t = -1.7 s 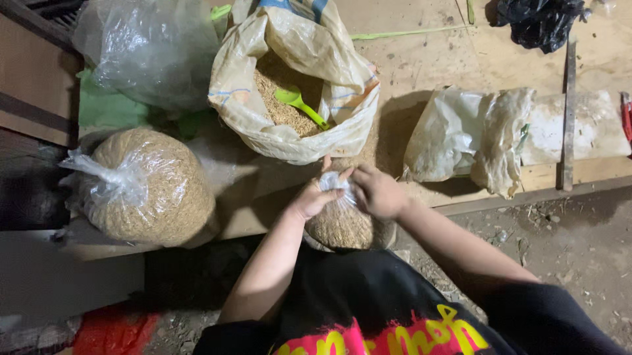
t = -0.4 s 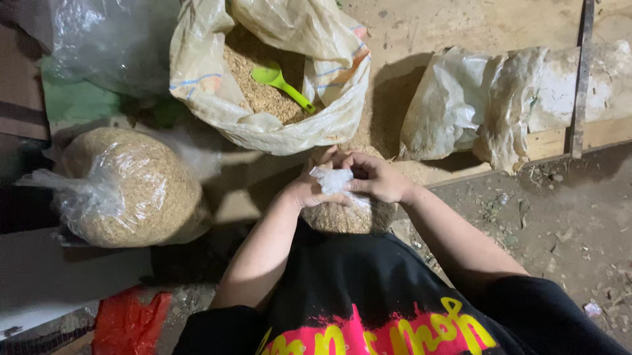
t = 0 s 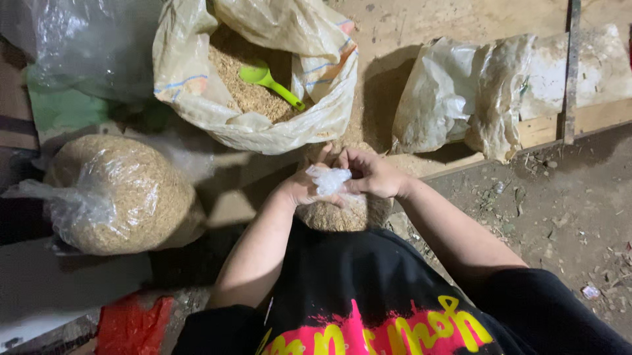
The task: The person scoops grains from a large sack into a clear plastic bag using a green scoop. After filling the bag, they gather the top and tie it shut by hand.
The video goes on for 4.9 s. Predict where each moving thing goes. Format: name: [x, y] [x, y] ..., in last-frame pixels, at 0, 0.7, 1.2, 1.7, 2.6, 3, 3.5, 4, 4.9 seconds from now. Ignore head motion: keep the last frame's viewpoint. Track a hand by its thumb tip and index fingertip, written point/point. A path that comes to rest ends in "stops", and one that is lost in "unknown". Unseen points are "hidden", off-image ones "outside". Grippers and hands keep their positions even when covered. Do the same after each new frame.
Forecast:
left hand: [343, 207]/[349, 172] [340, 193]/[345, 146] [341, 185]/[341, 151] [340, 181]/[338, 148] [334, 184]/[316, 150] [339, 186]/[332, 157] [335, 180]/[327, 158] [336, 181]/[330, 157] [334, 186]/[329, 161]
right hand: [343, 189]/[345, 170] [341, 186]/[339, 176] [343, 185]/[343, 171] [346, 180]/[345, 169] [348, 188]/[341, 163] [344, 178]/[349, 162] [350, 182]/[349, 161] [349, 186]/[345, 167] [349, 175]/[353, 172]

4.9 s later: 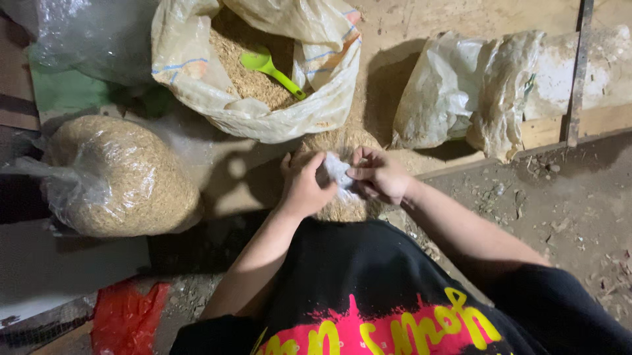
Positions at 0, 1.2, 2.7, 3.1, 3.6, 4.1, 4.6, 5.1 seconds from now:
left hand: [335, 184]/[331, 158] [339, 181]/[340, 181] [343, 186]/[344, 170] [342, 181]/[342, 173] [340, 178]/[338, 172] [336, 174]/[333, 171] [337, 180]/[334, 177] [333, 173]/[330, 171]
right hand: [351, 173]/[355, 169] [351, 176]/[358, 168] [355, 176]/[355, 167] [349, 180]/[350, 167] [349, 180]/[349, 159] [345, 185]/[345, 165] [345, 185]/[341, 159] [342, 181]/[352, 168]

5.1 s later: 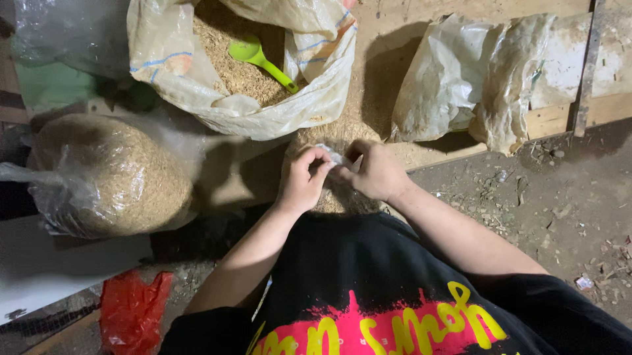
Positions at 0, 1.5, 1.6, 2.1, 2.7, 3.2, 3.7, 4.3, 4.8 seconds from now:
smaller clear plastic bag of grain: [335, 169] [343, 168] [345, 165] [341, 166] [338, 179] [335, 181] [342, 173] [342, 182] [341, 176]
left hand: [331, 164]/[328, 162] [335, 170]/[334, 162] [333, 166]/[334, 161] [332, 166]/[327, 168] [333, 162]/[323, 163] [329, 157]/[322, 165] [324, 143]/[327, 148] [331, 156]/[328, 158] [322, 152]/[322, 167]
right hand: [340, 173]/[351, 158] [346, 168]/[340, 166] [347, 169]/[341, 168] [344, 166]/[346, 150] [344, 154]/[344, 154] [339, 157]/[338, 154] [345, 148]/[338, 147] [336, 150]/[337, 140] [336, 167]/[334, 155]

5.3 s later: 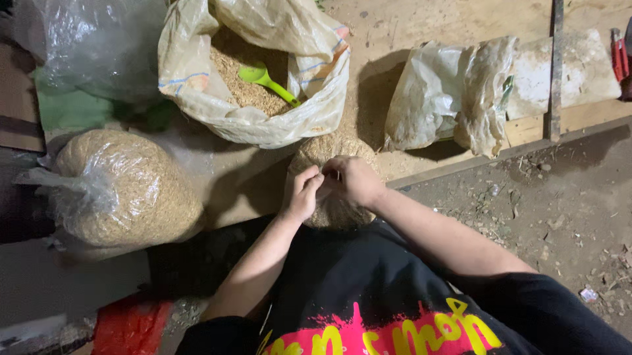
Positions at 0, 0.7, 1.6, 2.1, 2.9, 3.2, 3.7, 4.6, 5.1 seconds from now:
smaller clear plastic bag of grain: [335, 183] [334, 182] [337, 183] [340, 178] [338, 175] [340, 176] [337, 172] [343, 174] [345, 172]
left hand: [319, 172]/[321, 174] [321, 168]/[321, 171] [337, 186]/[340, 190] [330, 173]/[332, 175] [329, 174]/[331, 176] [332, 173]/[336, 175] [330, 179]/[331, 175] [336, 172]/[339, 177] [335, 175]/[338, 178]
right hand: [330, 183]/[324, 172] [337, 185]/[334, 174] [336, 195]/[338, 181] [343, 183]/[340, 176] [337, 183]/[340, 172] [341, 189]/[346, 183] [346, 192]/[348, 187] [349, 190]/[345, 182] [346, 183]/[344, 173]

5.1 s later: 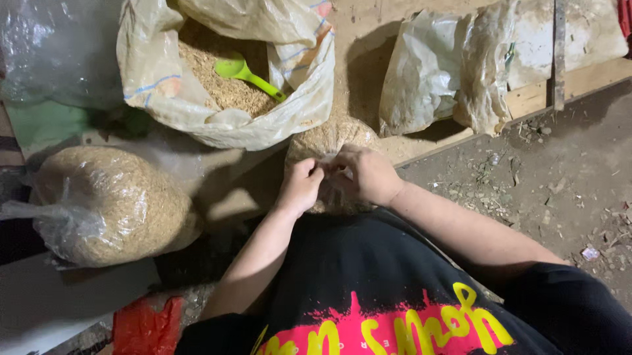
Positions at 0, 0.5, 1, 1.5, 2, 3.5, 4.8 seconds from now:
left hand: [323, 169]/[327, 171] [315, 167]/[324, 166] [321, 159]/[320, 163] [332, 177]/[327, 160] [324, 170]/[319, 158] [334, 163]/[332, 160] [329, 175]/[331, 168]
right hand: [334, 180]/[331, 169] [345, 186]/[349, 175] [337, 166]/[342, 161] [336, 177]/[349, 159] [334, 156]/[334, 158] [344, 164]/[342, 155] [343, 181]/[341, 171]

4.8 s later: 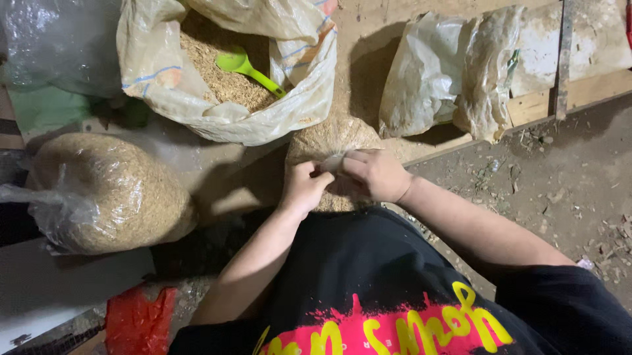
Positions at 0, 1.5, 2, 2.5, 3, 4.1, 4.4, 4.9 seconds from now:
smaller clear plastic bag of grain: [334, 164] [334, 159] [336, 163] [339, 161] [339, 163] [292, 195] [241, 201] [212, 175]
left hand: [330, 174]/[332, 167] [337, 160]/[332, 157] [335, 152]/[333, 150] [337, 159]/[336, 153] [339, 165]/[336, 145] [247, 232]/[260, 213] [206, 242]/[210, 225] [180, 205]/[185, 193]
right hand: [344, 181]/[342, 170] [343, 176]/[350, 164] [345, 168]/[343, 169] [343, 154]/[340, 151] [356, 148]/[358, 147] [325, 189]/[332, 188] [267, 199]/[274, 185] [241, 176]/[254, 159]

